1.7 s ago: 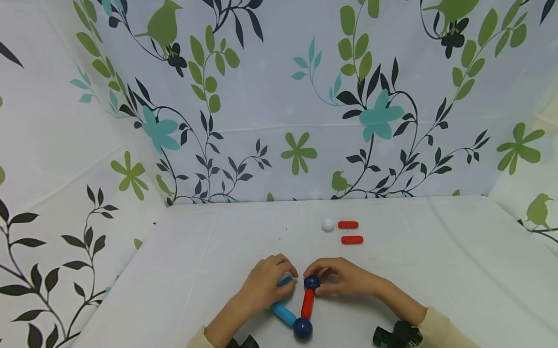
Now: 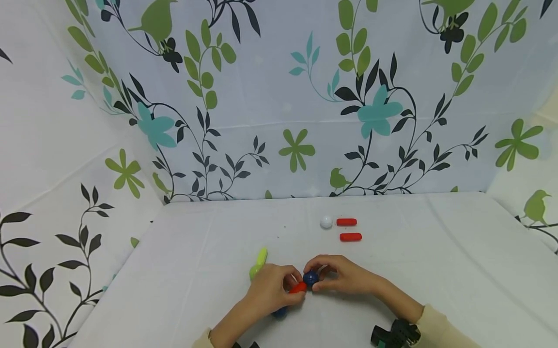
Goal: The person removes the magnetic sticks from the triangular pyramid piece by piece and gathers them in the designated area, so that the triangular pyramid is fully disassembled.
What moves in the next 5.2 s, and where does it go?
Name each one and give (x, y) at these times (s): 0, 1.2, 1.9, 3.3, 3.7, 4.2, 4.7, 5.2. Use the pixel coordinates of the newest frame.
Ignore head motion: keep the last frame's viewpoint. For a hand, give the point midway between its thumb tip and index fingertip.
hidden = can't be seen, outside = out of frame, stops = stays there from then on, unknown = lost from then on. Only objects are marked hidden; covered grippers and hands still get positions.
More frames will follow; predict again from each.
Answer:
dark blue magnetic ball: (310, 278) (322, 249) (325, 235) (326, 242) stops
left hand: (298, 288) (296, 287) (297, 288) (285, 273) (273, 271) (271, 271) (276, 268) (285, 290)
right hand: (305, 280) (315, 249) (319, 236) (320, 238) (318, 243) (307, 263) (294, 290) (294, 290)

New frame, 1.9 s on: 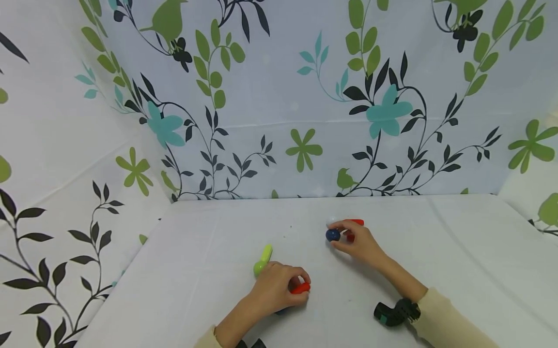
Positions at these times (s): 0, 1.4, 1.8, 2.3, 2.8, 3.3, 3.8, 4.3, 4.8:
dark blue magnetic ball: (280, 312) (281, 304) (281, 304) (284, 304) (287, 304) stops
left hand: (303, 288) (291, 272) (279, 270) (277, 271) (283, 267) (291, 290) (291, 301) stops
right hand: (326, 236) (327, 238) (325, 243) (313, 263) (300, 290) (300, 290) (301, 290) (301, 288) (304, 285)

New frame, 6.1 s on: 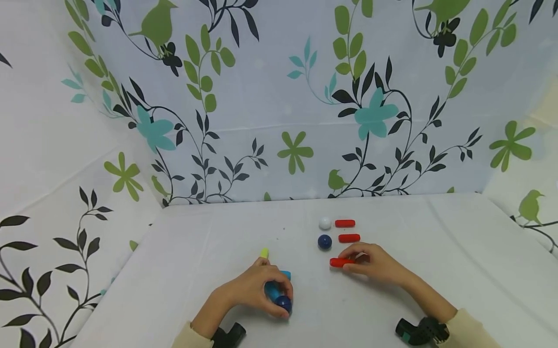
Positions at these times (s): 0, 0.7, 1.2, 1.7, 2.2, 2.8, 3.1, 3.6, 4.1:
red magnetic stick: (342, 262) (355, 255) stops
light blue magnetic stick: (285, 276) (284, 276) (279, 276) (279, 276) (287, 283) (298, 283) (306, 286) (313, 289) (314, 289)
dark blue magnetic ball: (282, 304) (283, 307) (283, 306) (283, 306) (289, 314) (307, 315) (317, 318) (328, 323) (328, 322)
light blue magnetic stick: (272, 291) (271, 287) (270, 289) (270, 289) (278, 295) (292, 298) (300, 301) (308, 306) (309, 306)
lime green magnetic ball: hidden hidden (261, 268) (260, 272) (268, 277) (278, 281) (285, 284) (292, 290) (293, 290)
lime green magnetic stick: (264, 253) (263, 254) (264, 256) (264, 257) (273, 261) (281, 262) (286, 264) (290, 265) (292, 265)
left hand: (285, 305) (285, 292) (272, 270) (260, 272) (267, 277) (279, 282) (287, 287) (295, 293) (297, 294)
right hand: (337, 263) (349, 255) (349, 253) (349, 254) (349, 250) (345, 249) (340, 255) (324, 278) (311, 289)

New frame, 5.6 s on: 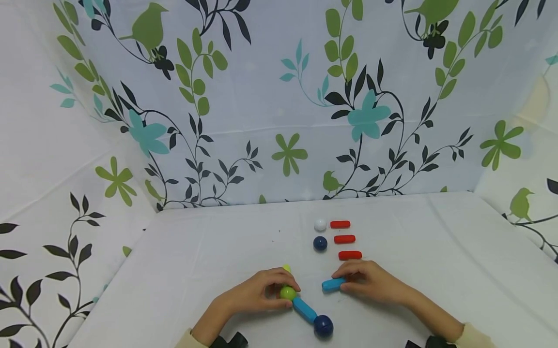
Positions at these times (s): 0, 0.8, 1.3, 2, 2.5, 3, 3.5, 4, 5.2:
light blue magnetic stick: (334, 284) (351, 273) (354, 271) (354, 270) (348, 270) stops
dark blue magnetic ball: (323, 326) (324, 323) (324, 318) (326, 314) (329, 312) (329, 311) (329, 312) (331, 312) (324, 264)
lime green magnetic stick: (286, 269) (285, 268) (281, 270) (275, 271) (272, 279) stops
left hand: (292, 296) (292, 296) (289, 299) (304, 306) (314, 309) stops
right hand: (331, 282) (350, 271) (352, 270) (352, 266) (343, 277) (325, 305) (322, 310) (323, 311) (317, 265)

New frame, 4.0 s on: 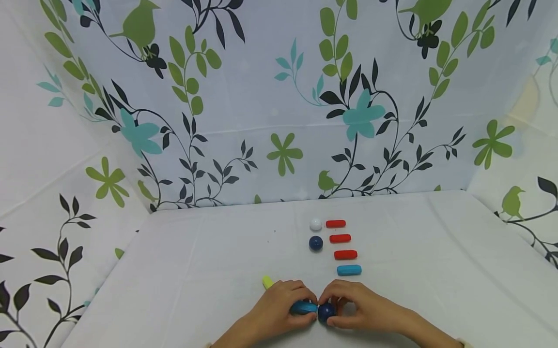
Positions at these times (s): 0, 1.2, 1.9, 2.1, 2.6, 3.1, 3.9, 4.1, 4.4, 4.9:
dark blue magnetic ball: (327, 312) (320, 264) (318, 263) stops
light blue magnetic stick: (304, 307) (304, 309) (302, 310) (303, 310) (306, 308) (313, 308) (317, 306) stops
lime green magnetic ball: hidden hidden hidden (282, 303) (285, 305) (291, 309) stops
lime green magnetic stick: (267, 281) (268, 282) (271, 289) (271, 290) (273, 295) (281, 301) stops
left hand: (312, 309) (311, 311) (304, 309) (290, 305) (285, 307) (294, 312) (299, 310) stops
right hand: (319, 311) (313, 265) (311, 263) (311, 263) (313, 263) (310, 276) (306, 306) (306, 308) (307, 308) (310, 310)

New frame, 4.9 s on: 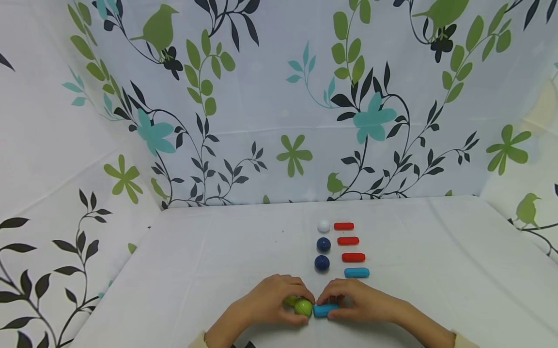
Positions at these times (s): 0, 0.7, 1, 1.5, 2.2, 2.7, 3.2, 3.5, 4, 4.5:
light blue magnetic stick: (327, 310) (348, 304) (357, 295) (362, 292) (361, 291) stops
lime green magnetic ball: (303, 308) (303, 306) (303, 306) (303, 305) (302, 307) (295, 303) (295, 301) (302, 302) (316, 313) (323, 323)
lime green magnetic stick: (290, 301) (290, 301) (290, 301) (290, 300) (300, 296) (309, 287) (312, 290) (321, 295) (338, 308) (346, 318)
left hand: (307, 310) (307, 308) (308, 308) (308, 308) (306, 310) (303, 304) (299, 302) (304, 303) (318, 313) (328, 323)
right hand: (317, 311) (340, 302) (348, 294) (352, 292) (352, 290) (353, 290) (352, 289) (352, 288) (346, 301) (340, 319)

